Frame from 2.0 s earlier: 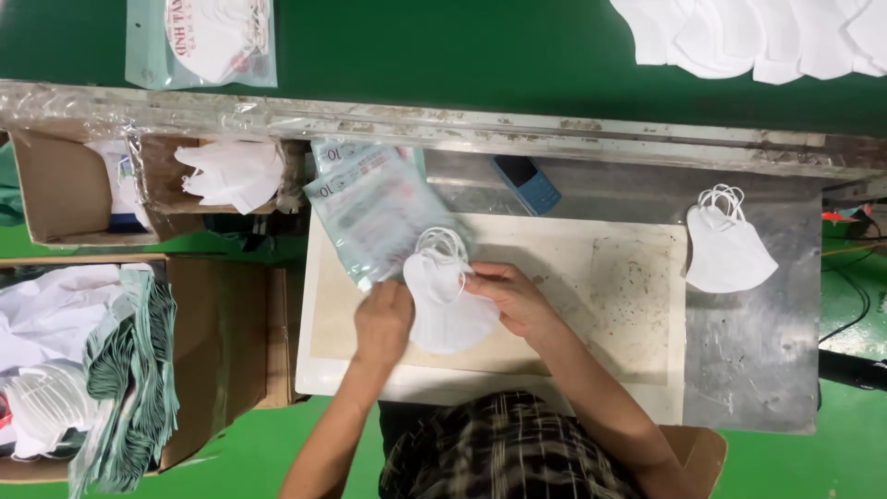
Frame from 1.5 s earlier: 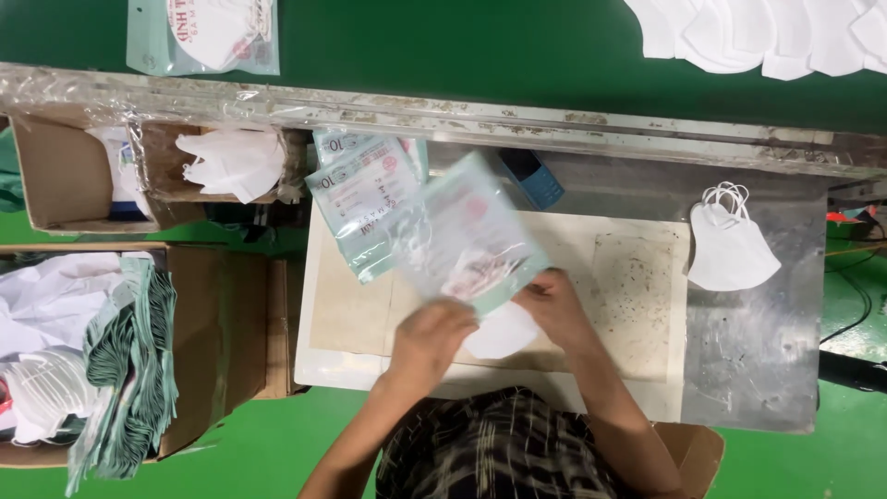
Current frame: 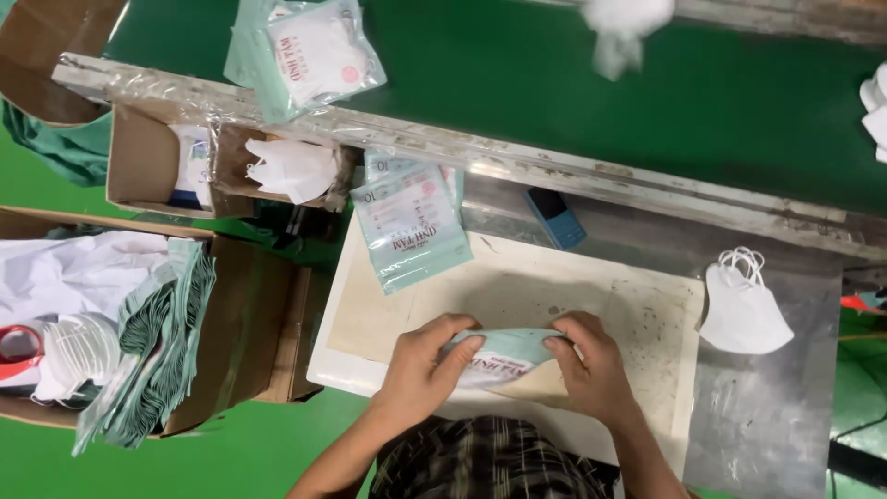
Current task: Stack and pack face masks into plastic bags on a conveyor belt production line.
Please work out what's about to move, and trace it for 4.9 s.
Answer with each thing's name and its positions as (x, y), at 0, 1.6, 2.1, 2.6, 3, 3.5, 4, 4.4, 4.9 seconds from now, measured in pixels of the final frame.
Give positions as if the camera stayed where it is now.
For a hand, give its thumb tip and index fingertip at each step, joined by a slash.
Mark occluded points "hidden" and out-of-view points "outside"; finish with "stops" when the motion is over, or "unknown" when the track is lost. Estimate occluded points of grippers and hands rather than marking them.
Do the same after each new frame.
first stack of white face masks: (495, 365) (514, 308) (423, 77) (315, 18) stops
first green and clear plastic bag: (500, 355) (515, 298) (416, 86) (324, 28) stops
second stack of white face masks: hidden hidden (755, 111) (755, 111) (761, 111) (609, 286) (521, 315) (537, 306) (413, 440)
left hand: (476, 344)/(473, 324) (465, 334)/(481, 321) (390, 198)/(421, 191) (623, 100)/(597, 78) (741, 102)/(698, 67) (557, 345)/(600, 218) (515, 352)/(510, 274) (514, 340)/(510, 290) (480, 346)/(477, 321)

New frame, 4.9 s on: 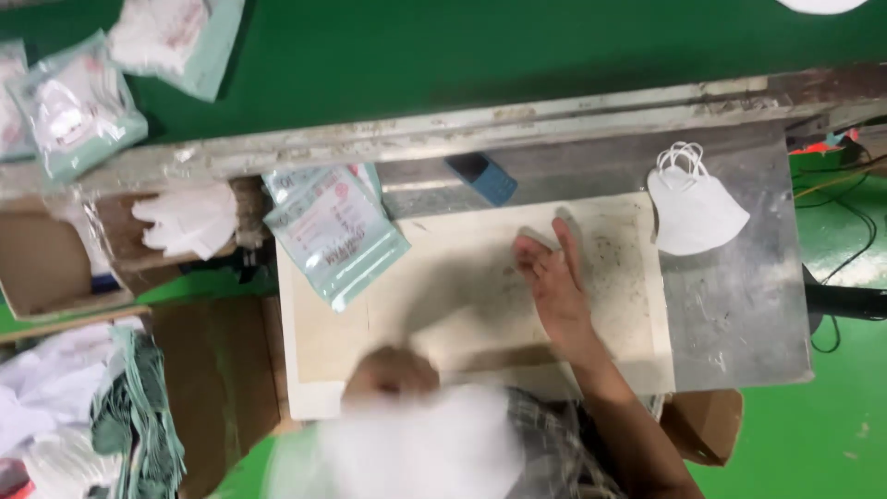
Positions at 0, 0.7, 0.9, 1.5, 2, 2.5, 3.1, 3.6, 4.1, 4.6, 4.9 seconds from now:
second stack of white face masks: (409, 446) (449, 304) (450, 308) (456, 293) (422, 303) (446, 313) (432, 287) (446, 332) (436, 380) (450, 361) (482, 358)
second green and clear plastic bag: (337, 236) (337, 236) (337, 236) (334, 233) (336, 230) (399, 299) (349, 288) (423, 335) (445, 359) (450, 350) (481, 349)
left hand: (449, 332)/(440, 307) (449, 322)/(421, 279) (458, 321)/(436, 287) (357, 292)/(355, 274) (366, 294)/(365, 288) (445, 329)/(441, 325) (426, 309)/(409, 283) (508, 419)/(504, 388) (439, 335)/(441, 324) (438, 332)/(438, 319) (465, 326)/(467, 313)
right hand: (555, 259)/(551, 221) (468, 320)/(480, 237) (449, 336)/(469, 249) (473, 282)/(468, 266) (440, 287)/(432, 276) (467, 298)/(462, 287) (474, 308)/(478, 260) (491, 315)/(481, 301) (495, 341)/(476, 322) (496, 315)/(498, 306) (504, 315)/(503, 314)

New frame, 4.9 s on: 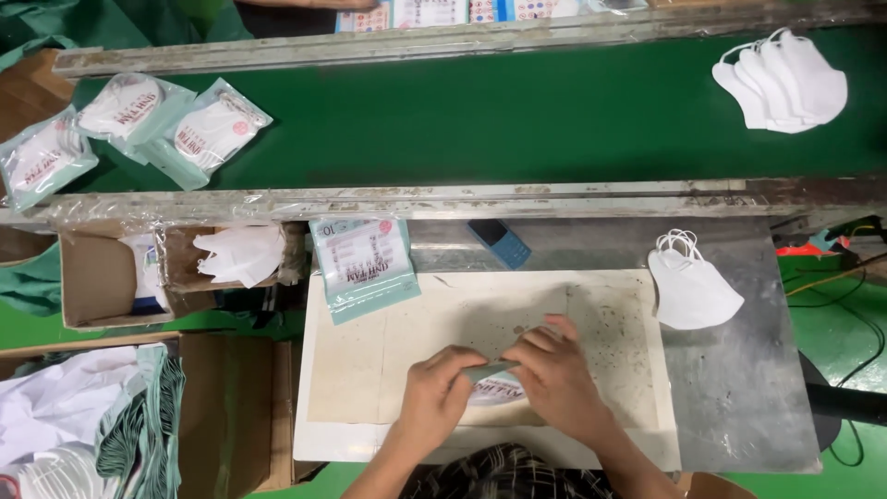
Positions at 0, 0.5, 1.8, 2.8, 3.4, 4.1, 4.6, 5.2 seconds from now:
second stack of white face masks: (495, 387) (439, 218) (186, 118) (186, 118) (186, 118) (186, 118) (186, 118) hidden
second green and clear plastic bag: (493, 381) (420, 212) (177, 141) stops
third stack of white face masks: (783, 83) (783, 83) (783, 83) (644, 148) (524, 324) (393, 456) (432, 407) (452, 343)
left hand: (476, 371)/(479, 359) (380, 257)/(398, 265) (599, 374)/(601, 369) (555, 173)/(549, 130) (510, 357)/(494, 300) (440, 383)/(441, 363) (449, 391)/(449, 364) (454, 364)/(437, 328)
right hand: (512, 366)/(511, 364) (558, 294)/(567, 272) (536, 313)/(545, 291) (637, 189)/(681, 125) (507, 348)/(534, 282) (568, 323)/(557, 284) (536, 324)/(502, 298) (458, 373)/(487, 287)

